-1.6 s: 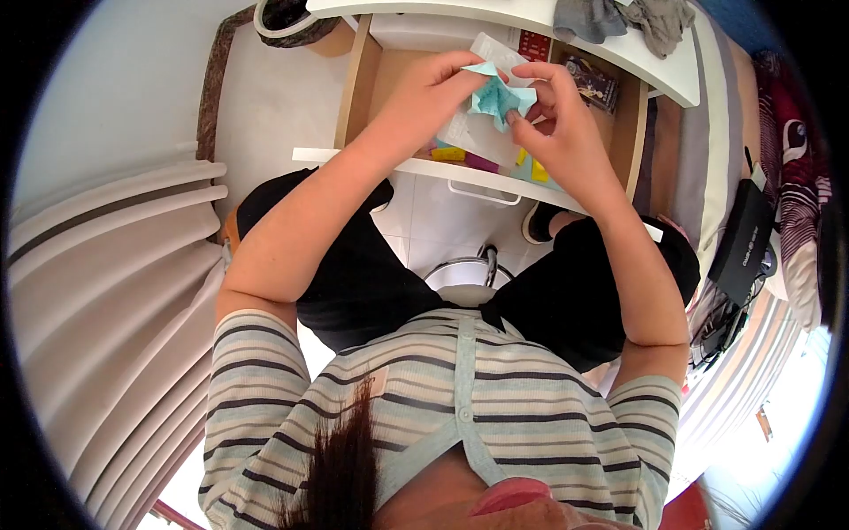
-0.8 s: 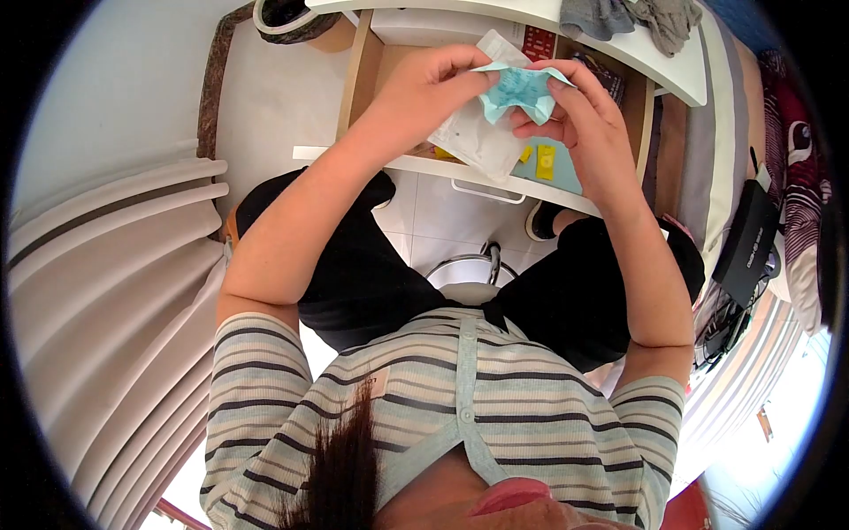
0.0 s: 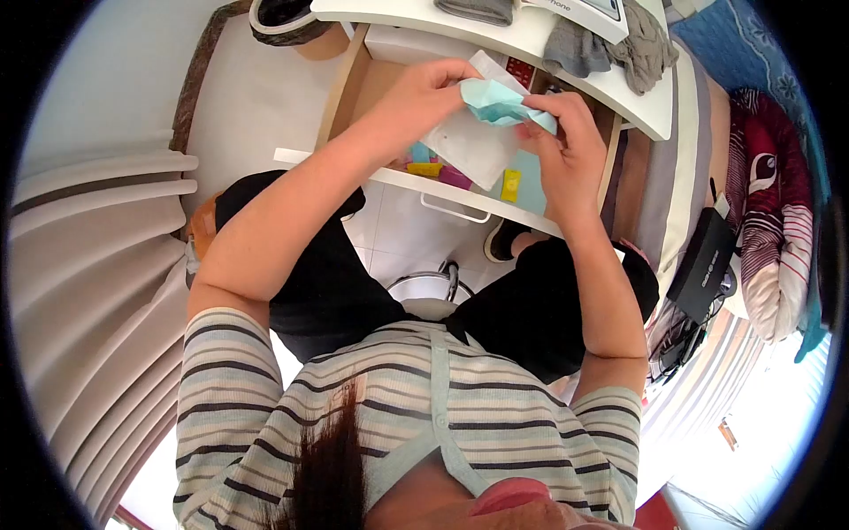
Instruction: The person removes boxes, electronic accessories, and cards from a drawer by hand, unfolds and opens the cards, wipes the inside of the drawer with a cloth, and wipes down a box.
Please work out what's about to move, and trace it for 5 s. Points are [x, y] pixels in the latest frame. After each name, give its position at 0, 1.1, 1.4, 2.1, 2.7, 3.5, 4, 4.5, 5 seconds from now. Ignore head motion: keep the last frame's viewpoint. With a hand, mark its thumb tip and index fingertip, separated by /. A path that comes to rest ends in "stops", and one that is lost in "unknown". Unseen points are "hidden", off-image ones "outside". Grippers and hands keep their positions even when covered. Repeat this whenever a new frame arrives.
light blue handwritten paper note: [505, 105] [512, 109] [502, 111] [514, 120] [515, 120] [516, 124] [541, 128] [577, 188] [680, 387]
translucent plastic pouch: [475, 136] [441, 130] [431, 130] [432, 136] [432, 133] [437, 133] [458, 133] [493, 173] [427, 89]
left hand: [483, 90]/[488, 95] [480, 89]/[467, 96] [462, 65]/[458, 78] [466, 104]/[463, 97] [465, 102]/[457, 95] [469, 103]/[466, 96] [491, 104]/[479, 97] [527, 155]/[519, 144] [415, 77]/[442, 56]
right hand: [532, 123]/[530, 103] [563, 90]/[550, 104] [550, 83]/[550, 81] [567, 92]/[551, 96] [574, 93]/[556, 94] [585, 93]/[556, 99] [609, 112]/[578, 103] [610, 220]/[602, 215] [670, 401]/[666, 399]

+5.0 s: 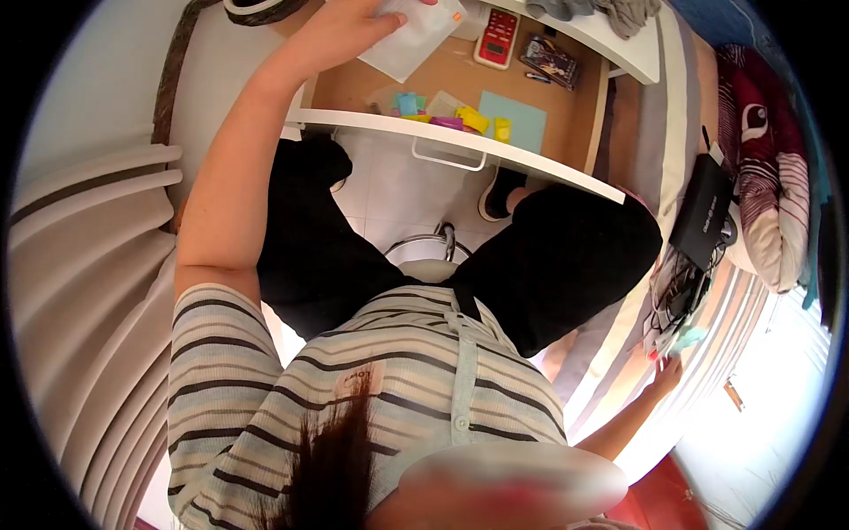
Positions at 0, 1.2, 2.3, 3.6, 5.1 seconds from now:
translucent plastic pouch: [413, 32] [380, 74] [457, 89] [468, 119] [449, 103]
light blue envelope: [512, 123] [526, 48] outside [505, 18] [587, 29]
left hand: [400, 20]/[426, 1] [364, 64]/[397, 50] [479, 35]/[473, 41] [506, 79]/[506, 63] [483, 60]/[463, 68]
right hand: [680, 354]/[676, 352] [552, 88]/[554, 71] [531, 70]/[529, 52] [533, 61]/[530, 47] [578, 76]/[593, 37]

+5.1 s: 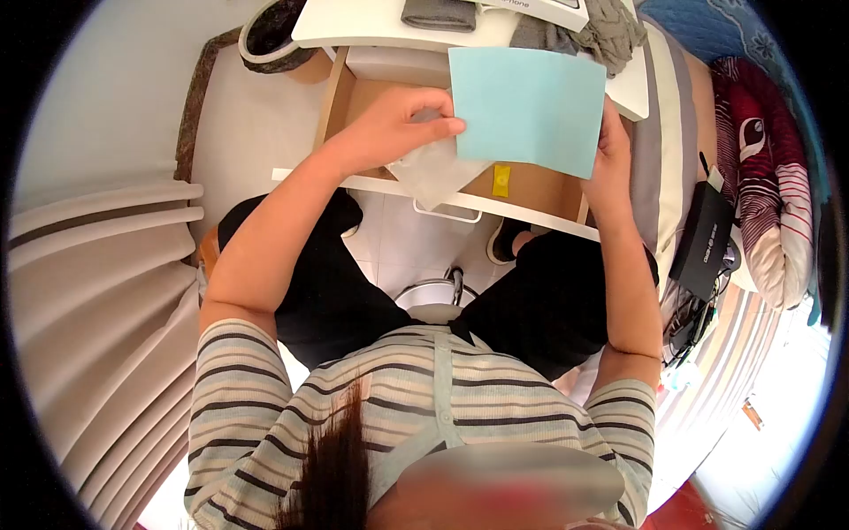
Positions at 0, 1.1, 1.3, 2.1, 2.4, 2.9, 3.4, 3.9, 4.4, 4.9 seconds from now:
translucent plastic pouch: [435, 170] [446, 163] [436, 173] [440, 139] [462, 90] [461, 106] [476, 105] [491, 75] [509, 87] [504, 87]
light blue envelope: [527, 110] [515, 124] [502, 132] [491, 129] [453, 140] [461, 162] [466, 179] [420, 80] [434, 72] [428, 82]
purple and blue greeting card with heart: hidden hidden [564, 99] [570, 86] [562, 145] [560, 154] [554, 191] [445, 144] [440, 143] [440, 152]
left hand: [463, 126]/[448, 133] [460, 114]/[466, 112] [465, 140]/[465, 125] [432, 128]/[447, 113] [410, 119]/[446, 109] [416, 128]/[454, 120] [423, 130]/[462, 121] [448, 104]/[465, 106] [436, 113]/[459, 100] [449, 112]/[467, 102]
right hand: [557, 129]/[571, 86] [556, 138]/[569, 123] [572, 130]/[589, 122] [602, 128]/[602, 106] [587, 133]/[602, 125] [589, 134]/[600, 134] [566, 159]/[582, 161] [512, 180]/[495, 175] [502, 181]/[487, 179] [510, 181]/[494, 180]

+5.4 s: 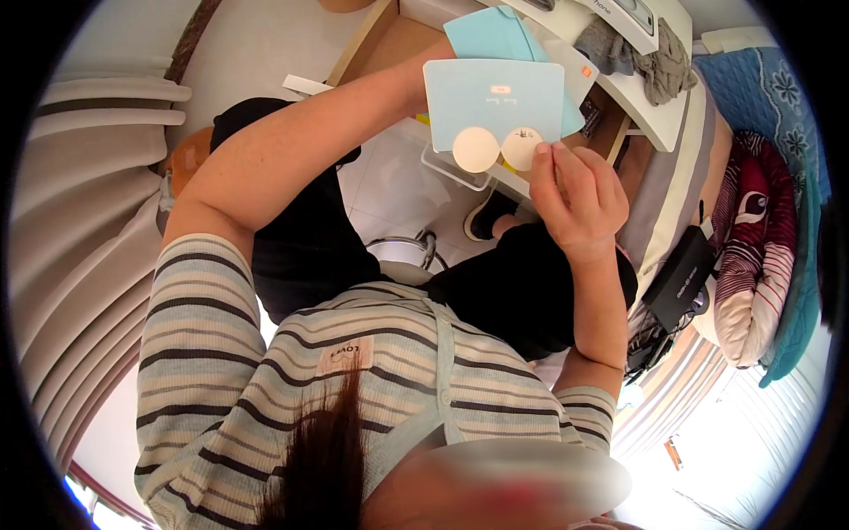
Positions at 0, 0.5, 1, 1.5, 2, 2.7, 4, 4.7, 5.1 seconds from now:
translucent plastic pouch: [570, 70] [566, 64] [555, 53] [557, 54] [558, 70] [510, 60] [536, 59] [507, 132] [525, 159]
light blue envelope: [495, 38] [492, 39] [487, 41] [470, 38] [484, 92] [540, 154] stops
purple and blue greeting card with heart: [494, 109] [492, 111] [493, 113] [509, 95] [519, 111] [615, 94] [549, 100] [562, 94] [561, 100]
left hand: [507, 74]/[527, 69] [513, 69]/[529, 62] [518, 66]/[537, 63] [524, 61]/[537, 53] [519, 74]/[536, 70] [517, 95]/[503, 66] [550, 118]/[536, 84] [554, 104]/[536, 112] [564, 113]/[543, 121]
right hand: [553, 160]/[542, 155] [552, 162]/[542, 155] [554, 166]/[542, 151] [554, 166]/[552, 152] [545, 161]/[548, 149] [635, 143]/[649, 124] [564, 130]/[574, 95] [565, 118]/[591, 87] [543, 144]/[578, 82]

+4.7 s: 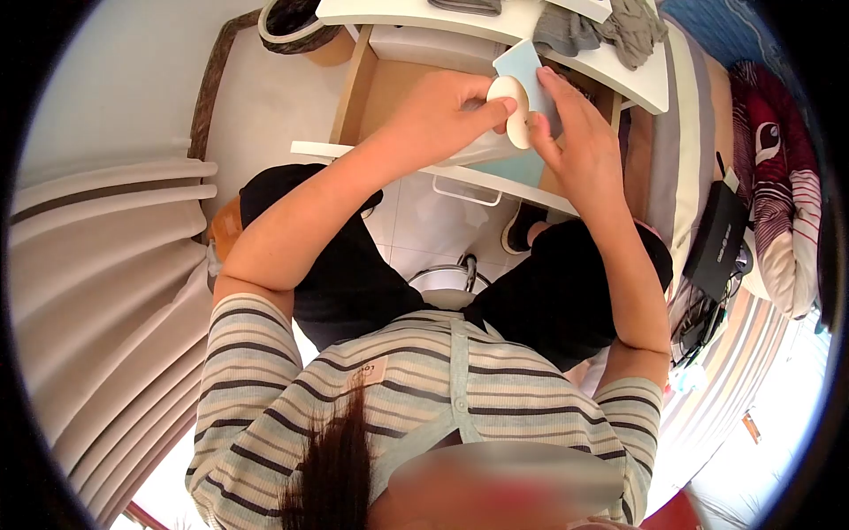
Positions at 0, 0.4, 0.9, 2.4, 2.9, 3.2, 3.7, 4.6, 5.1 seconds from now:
translucent plastic pouch: [480, 146] [504, 165] [478, 109] [409, 97] [409, 97] [409, 97] [409, 97] [409, 97] hidden
light blue envelope: [517, 167] [517, 167] [517, 167] [492, 125] [415, 80] [458, 83] [498, 79] [540, 98] [549, 90]
purple and blue greeting card with heart: [523, 93] [522, 99] [554, 96] [554, 95] [577, 91] [545, 117] [556, 122] [596, 114] [620, 105]
left hand: [513, 106]/[505, 118] [522, 111]/[515, 124] [464, 98]/[484, 96] [472, 119]/[490, 80] [393, 36]/outside [455, 63]/[463, 26] [468, 64]/[454, 20] [491, 70]/[479, 27] [505, 74]/[486, 28]
right hand: [535, 115]/[548, 75] [521, 146]/[534, 76] [559, 117]/[553, 100] [559, 100]/[555, 98] [585, 87]/[582, 79] [558, 123]/[559, 90] [550, 146]/[561, 112] [580, 114]/[582, 88] [592, 108]/[579, 93]

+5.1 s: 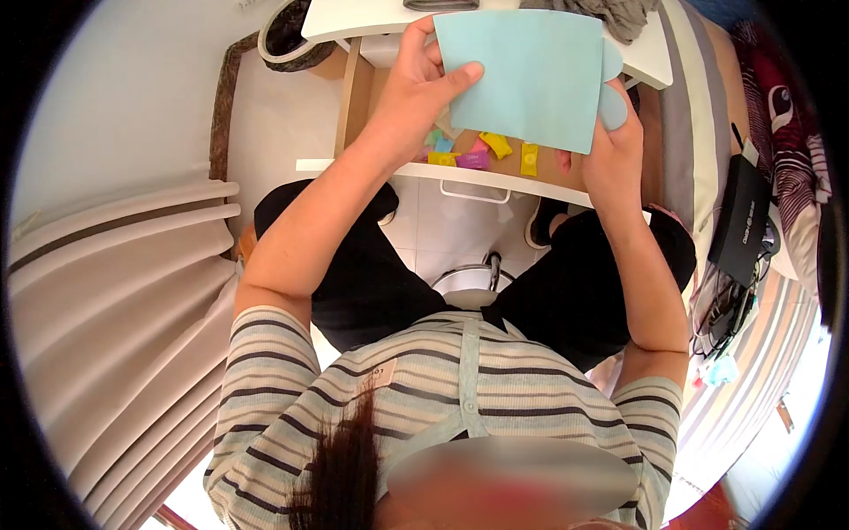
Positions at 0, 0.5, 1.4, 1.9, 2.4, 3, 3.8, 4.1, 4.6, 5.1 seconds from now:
light blue envelope: [520, 78] [515, 91] [436, 306] [438, 322] [436, 324] [427, 331] [428, 337] stops
purple and blue greeting card with heart: [608, 82] [605, 94] [494, 321] [499, 324] [496, 329] [492, 335] [487, 340] [486, 343] [481, 345] [479, 341]
left hand: [481, 69]/[457, 24] [483, 86]/[464, 43] [446, 298]/[453, 275] [443, 307]/[453, 297] [438, 309]/[447, 299] [432, 310]/[436, 290] [448, 312]/[453, 305] [444, 315]/[449, 307] [444, 318]/[456, 305] [448, 309]/[462, 301]
right hand: [577, 90]/[563, 76] [575, 105]/[563, 82] [521, 314]/[516, 282] [501, 328]/[515, 303] [500, 334]/[512, 313] [496, 333]/[504, 319] [489, 332]/[500, 326] [488, 332]/[497, 329] [484, 332]/[489, 327] [478, 328]/[484, 322]

